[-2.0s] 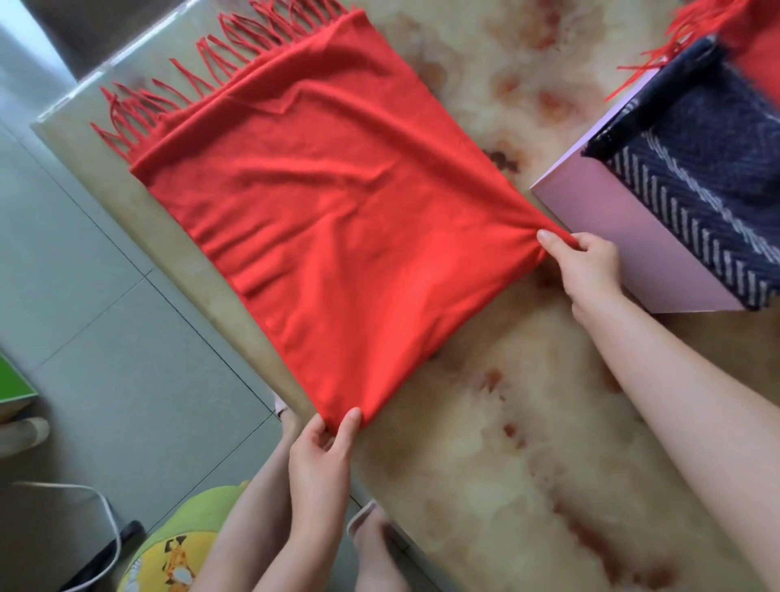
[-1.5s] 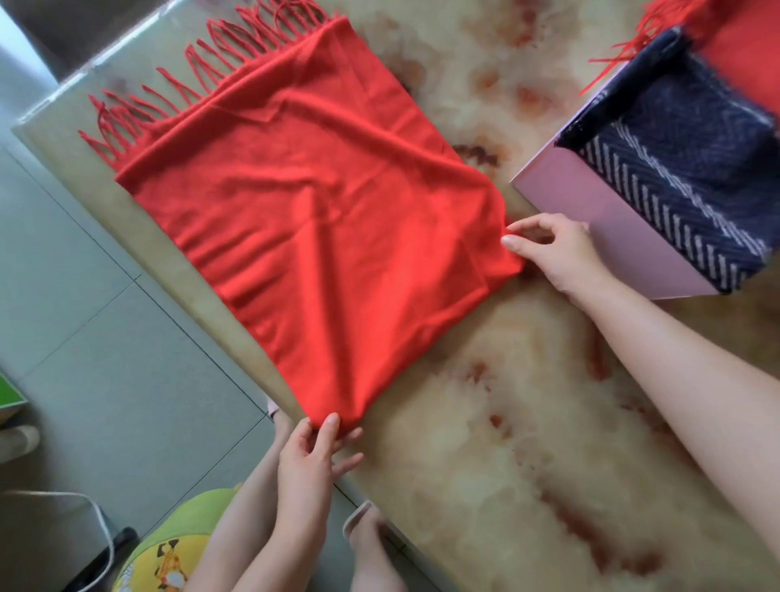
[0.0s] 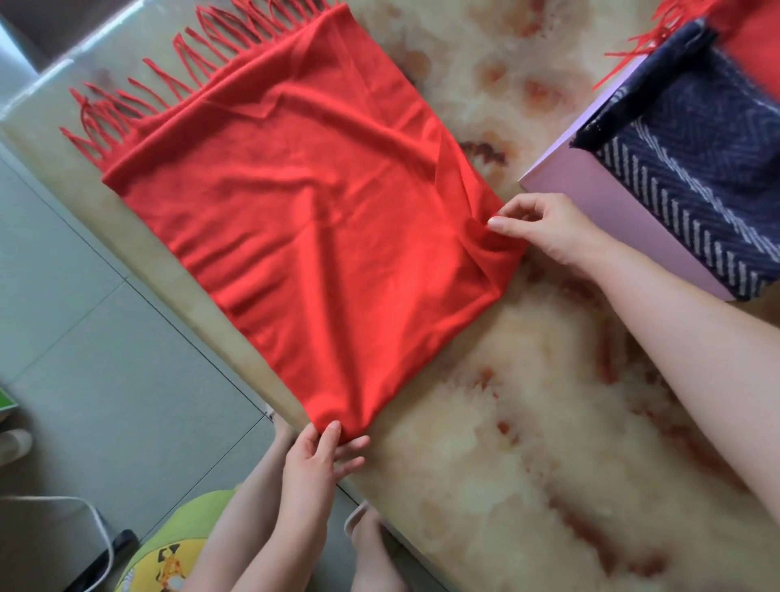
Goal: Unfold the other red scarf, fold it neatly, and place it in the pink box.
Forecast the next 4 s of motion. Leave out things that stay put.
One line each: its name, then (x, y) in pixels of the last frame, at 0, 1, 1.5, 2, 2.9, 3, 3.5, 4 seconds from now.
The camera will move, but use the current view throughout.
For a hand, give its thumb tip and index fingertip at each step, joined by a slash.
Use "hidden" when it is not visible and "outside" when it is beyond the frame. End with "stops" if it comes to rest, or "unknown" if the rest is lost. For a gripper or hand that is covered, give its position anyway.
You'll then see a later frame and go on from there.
red fringed scarf: (317, 207) (324, 214) (325, 216) (328, 219) (367, 257) (373, 265) stops
left hand: (336, 421)/(344, 418) (328, 427)/(340, 425) (342, 427)/(344, 423) (330, 429)/(339, 423) (352, 461)/(368, 451) (367, 470)/(380, 472) (380, 482)/(369, 482) (388, 484)/(384, 478)
right hand: (484, 224)/(491, 228) (504, 219)/(527, 223) (518, 245)/(527, 246) (537, 216)/(541, 243) (550, 266)/(582, 273) (560, 278)/(578, 280) (565, 309)/(573, 308) (580, 304)/(588, 307)

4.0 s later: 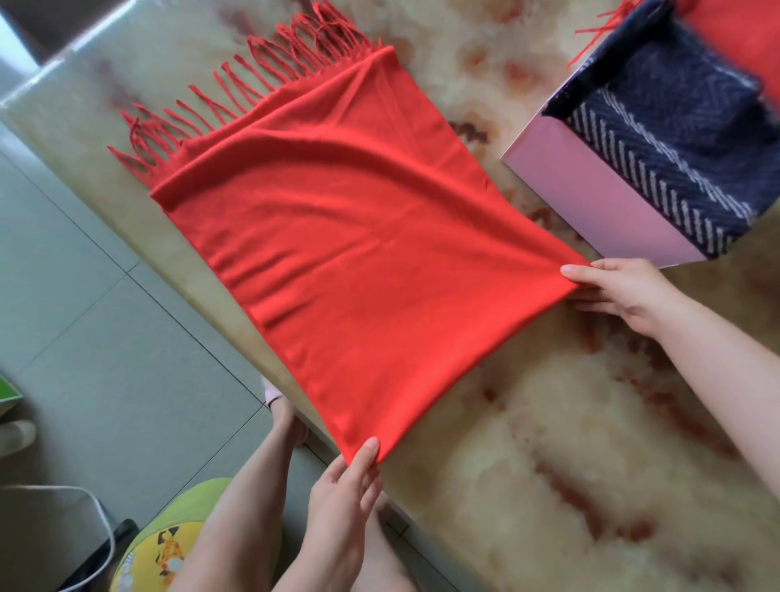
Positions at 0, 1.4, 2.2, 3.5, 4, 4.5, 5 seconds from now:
red fringed scarf: (362, 239) (401, 276) (389, 262) (397, 257) (394, 266) (393, 260) (385, 246)
left hand: (376, 447)/(372, 442) (354, 333)/(357, 320) (327, 253)/(303, 200) (260, 210)/(245, 207) (235, 205)/(228, 194) (416, 389)/(425, 371) (467, 471)/(458, 430)
right hand: (561, 273)/(569, 275) (492, 242)/(488, 229) (393, 72)/(396, 74) (363, 93)/(360, 78) (362, 96)/(369, 78) (506, 249)/(507, 228) (571, 278)/(581, 288)

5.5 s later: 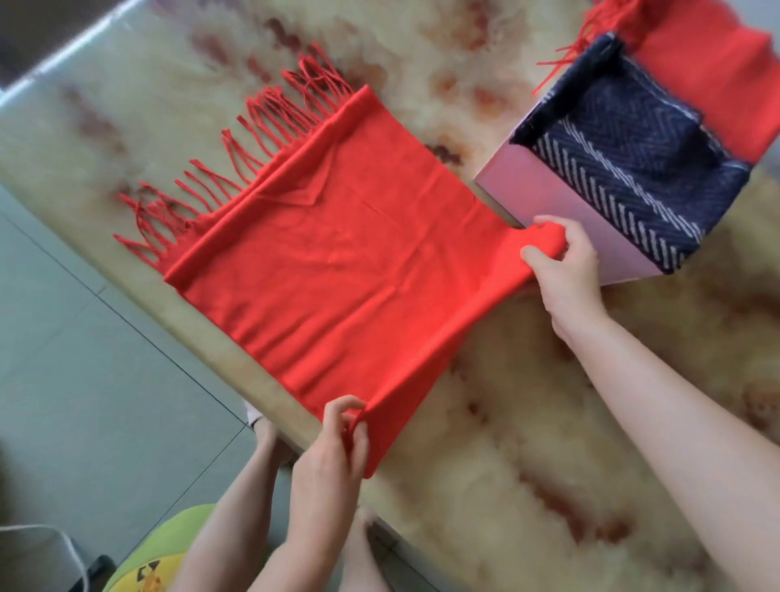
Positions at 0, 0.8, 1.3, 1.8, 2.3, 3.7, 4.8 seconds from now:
red fringed scarf: (353, 262) (329, 246) (323, 236) (316, 226) (316, 228) (314, 222) (307, 220)
left hand: (366, 422)/(364, 408) (221, 265)/(201, 256) (184, 246)/(186, 246) (197, 234)/(182, 205) (291, 280)/(250, 218) (291, 336)/(280, 282) (202, 248)/(183, 192)
right hand: (527, 250)/(536, 215) (377, 144)/(362, 126) (348, 116)/(371, 102) (357, 101)/(379, 69) (329, 163)/(355, 111) (322, 302)/(354, 245) (279, 377)/(267, 321)

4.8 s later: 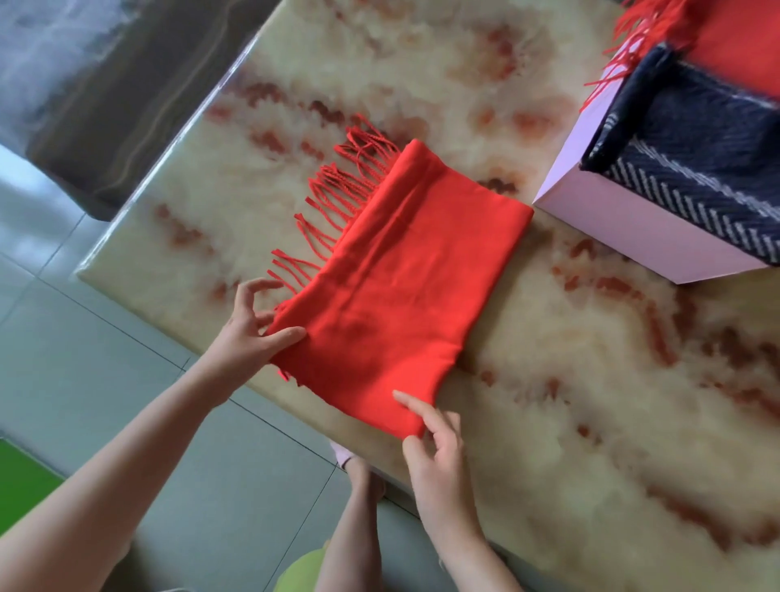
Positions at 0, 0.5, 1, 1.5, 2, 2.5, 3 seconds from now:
red fringed scarf: (396, 287) (429, 244) (431, 225) (433, 223) (432, 242) (530, 244) outside
left hand: (309, 332)/(285, 287) (371, 196)/(388, 184) (429, 151)/(396, 103) (392, 197)/(356, 174) (385, 223)/(410, 205) (477, 202)/(507, 158) outside
right hand: (406, 443)/(386, 392) (492, 256)/(498, 261) (498, 210)/(532, 212) (485, 260)/(520, 246) (496, 280)/(495, 231) (619, 279)/(645, 206) outside

